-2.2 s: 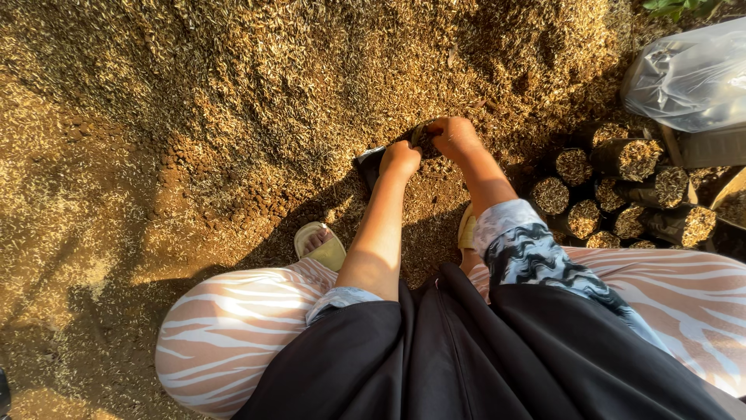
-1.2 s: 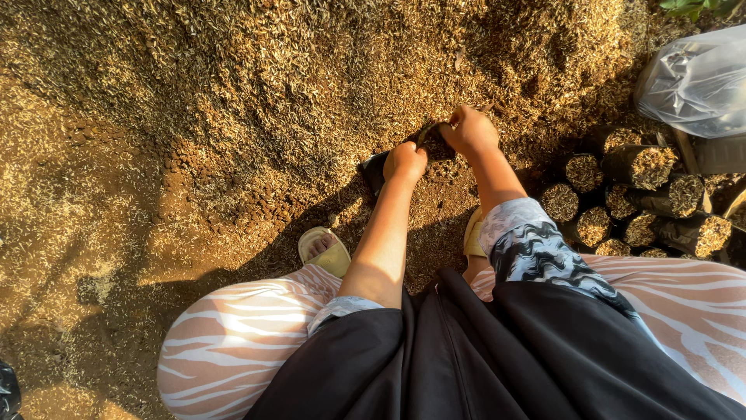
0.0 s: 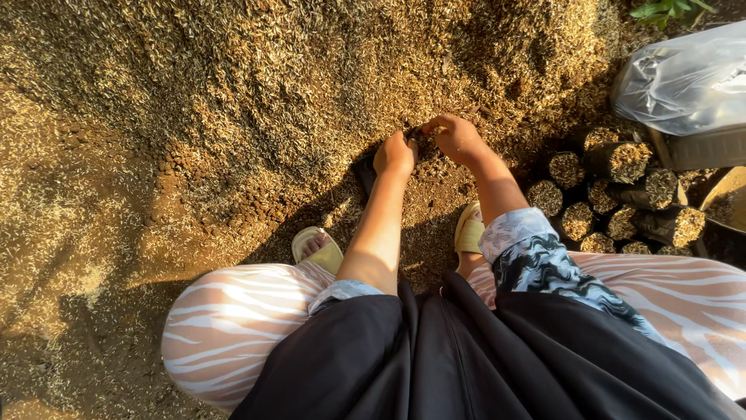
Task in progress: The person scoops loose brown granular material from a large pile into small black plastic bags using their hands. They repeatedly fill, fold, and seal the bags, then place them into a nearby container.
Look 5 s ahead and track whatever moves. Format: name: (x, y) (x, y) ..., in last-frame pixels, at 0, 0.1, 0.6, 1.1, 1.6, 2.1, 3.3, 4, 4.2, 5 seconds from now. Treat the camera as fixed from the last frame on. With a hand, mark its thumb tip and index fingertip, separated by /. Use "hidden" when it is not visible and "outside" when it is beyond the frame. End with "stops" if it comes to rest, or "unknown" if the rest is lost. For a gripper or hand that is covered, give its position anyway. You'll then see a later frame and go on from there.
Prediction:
black plastic planting bag: (420, 144) (423, 145) (425, 143) (429, 143) (427, 139) (434, 140) (431, 143) (412, 159) (412, 155) (425, 149)
left hand: (406, 140)/(403, 148) (409, 144)/(405, 150) (411, 145)/(409, 147) (420, 139)/(408, 135) (417, 137)/(412, 131) (377, 125)/(376, 132) (419, 161)/(418, 169) stops
right hand: (441, 142)/(427, 133) (442, 141)/(427, 136) (432, 175)/(418, 141) (435, 135)/(442, 127) (437, 127)/(436, 118) (393, 118)/(389, 102) (440, 180)/(426, 142) (407, 148)/(405, 115) (416, 125)/(408, 113) (448, 145)/(429, 132)

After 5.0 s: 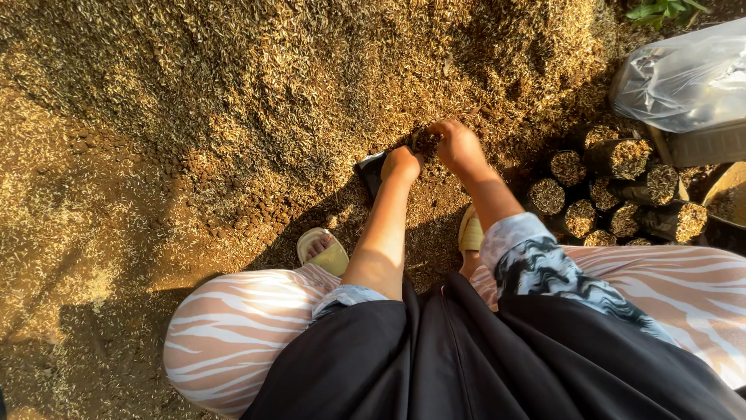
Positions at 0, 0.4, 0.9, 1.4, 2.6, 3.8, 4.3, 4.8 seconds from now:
left hand: (418, 157)/(413, 165) (417, 155)/(417, 162) (423, 147)/(412, 152) (426, 137)/(421, 131) (399, 130)/(400, 128) (418, 151)/(414, 156) (420, 134)/(412, 139) (423, 130)/(419, 127)
right hand: (449, 141)/(430, 128) (436, 174)/(427, 137) (438, 149)/(461, 143) (438, 135)/(449, 126) (417, 106)/(414, 96) (436, 165)/(430, 135) (440, 132)/(450, 128) (438, 129)/(448, 123)

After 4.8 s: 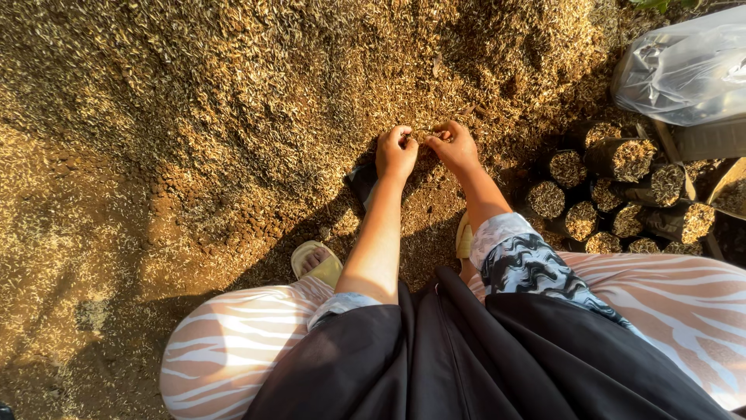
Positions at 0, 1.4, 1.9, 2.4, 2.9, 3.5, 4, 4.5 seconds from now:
black plastic planting bag: (424, 149) (423, 146) (462, 107) (561, 192) (646, 265) (642, 262) hidden hidden
left hand: (413, 138)/(409, 135) (406, 139)/(399, 151) (431, 95)/(419, 98) (708, 98)/(690, 110) (696, 133)/(676, 148) (658, 133)/(643, 146) (597, 113)/(588, 122) (369, 123)/(378, 137)
right hand: (428, 137)/(438, 129) (410, 172)/(421, 127) (455, 124)/(466, 79) unknown

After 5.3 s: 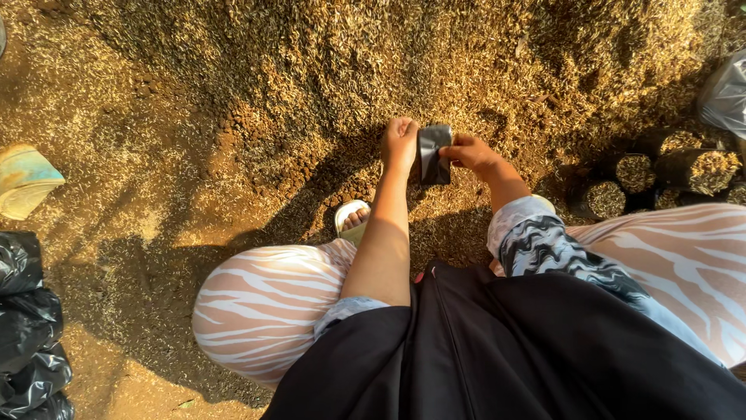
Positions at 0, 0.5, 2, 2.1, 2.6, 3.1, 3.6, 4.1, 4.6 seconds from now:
stack of flat black plastic bags: (435, 155) (449, 129) (445, 192) stops
black plastic planting bag: hidden (447, 106) (465, 131) (466, 130) (467, 110) (470, 115) (488, 109) (503, 97) (510, 102)
left hand: (416, 119)/(411, 121) (435, 115)/(442, 119) (431, 149)/(425, 140) (453, 140)/(447, 131) (471, 123)/(468, 129) (455, 111)/(454, 125) (474, 113)/(470, 122) (506, 119)/(499, 119) (492, 108)/(488, 117)
right hand: (442, 148)/(442, 144) (445, 128)/(454, 112) (477, 124)/(479, 117) (473, 121)/(477, 115) (469, 106)/(471, 106) (481, 102)/(481, 99) (494, 105)/(493, 106) (506, 103)/(505, 102) (526, 93)/(522, 97)

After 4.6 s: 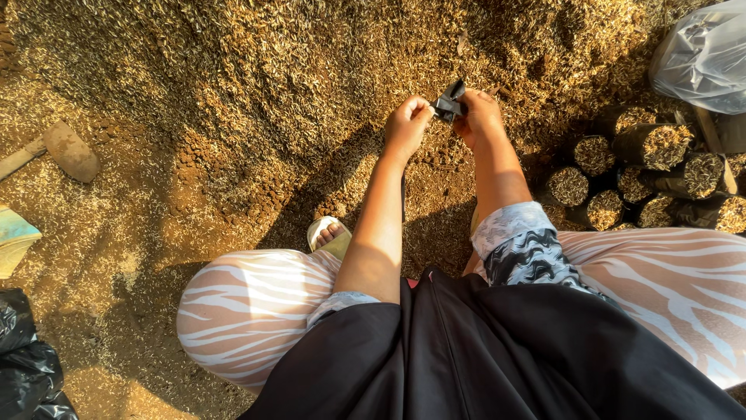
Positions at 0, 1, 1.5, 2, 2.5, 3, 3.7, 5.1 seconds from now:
black plastic planting bag: (449, 103) (430, 115) (428, 113) (422, 109) (425, 112) (438, 117) (418, 118) (408, 96)
left hand: (432, 111)/(430, 121) (416, 112)/(414, 107) (415, 113)/(414, 115) (410, 118)/(407, 116) (404, 126)/(401, 119) (421, 99)/(416, 102) (386, 118)/(387, 129) (383, 114)/(382, 108)
right hand: (463, 92)/(461, 95) (445, 103)/(438, 96) (439, 109)/(449, 91) (429, 116)/(441, 103) (443, 116)/(444, 104) (450, 117)/(447, 113) (449, 109)/(446, 113) (441, 106)/(434, 104)

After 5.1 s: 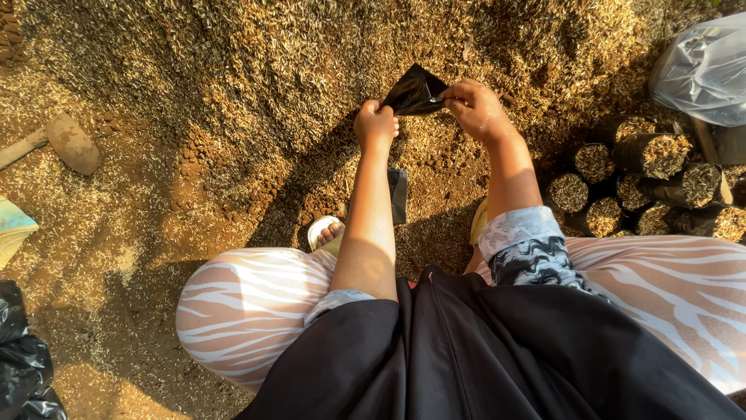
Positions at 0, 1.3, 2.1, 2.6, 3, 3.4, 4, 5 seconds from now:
black plastic planting bag: (415, 93) (430, 105) (444, 102) (418, 128) (429, 122) (435, 118) (403, 98) (426, 125)
left hand: (389, 111)/(389, 105) (405, 108)/(404, 103) (409, 113)/(414, 117) (399, 113)/(400, 111) (404, 117)/(405, 108) (436, 138)/(429, 105) (387, 78)/(385, 80) (411, 117)/(408, 112)
right hand: (448, 104)/(441, 102) (432, 101)/(436, 103) (437, 108)/(429, 110) (403, 164)/(419, 163) (452, 102)/(431, 106) (451, 89)/(421, 105) (402, 138)/(400, 119) (459, 103)/(459, 89)

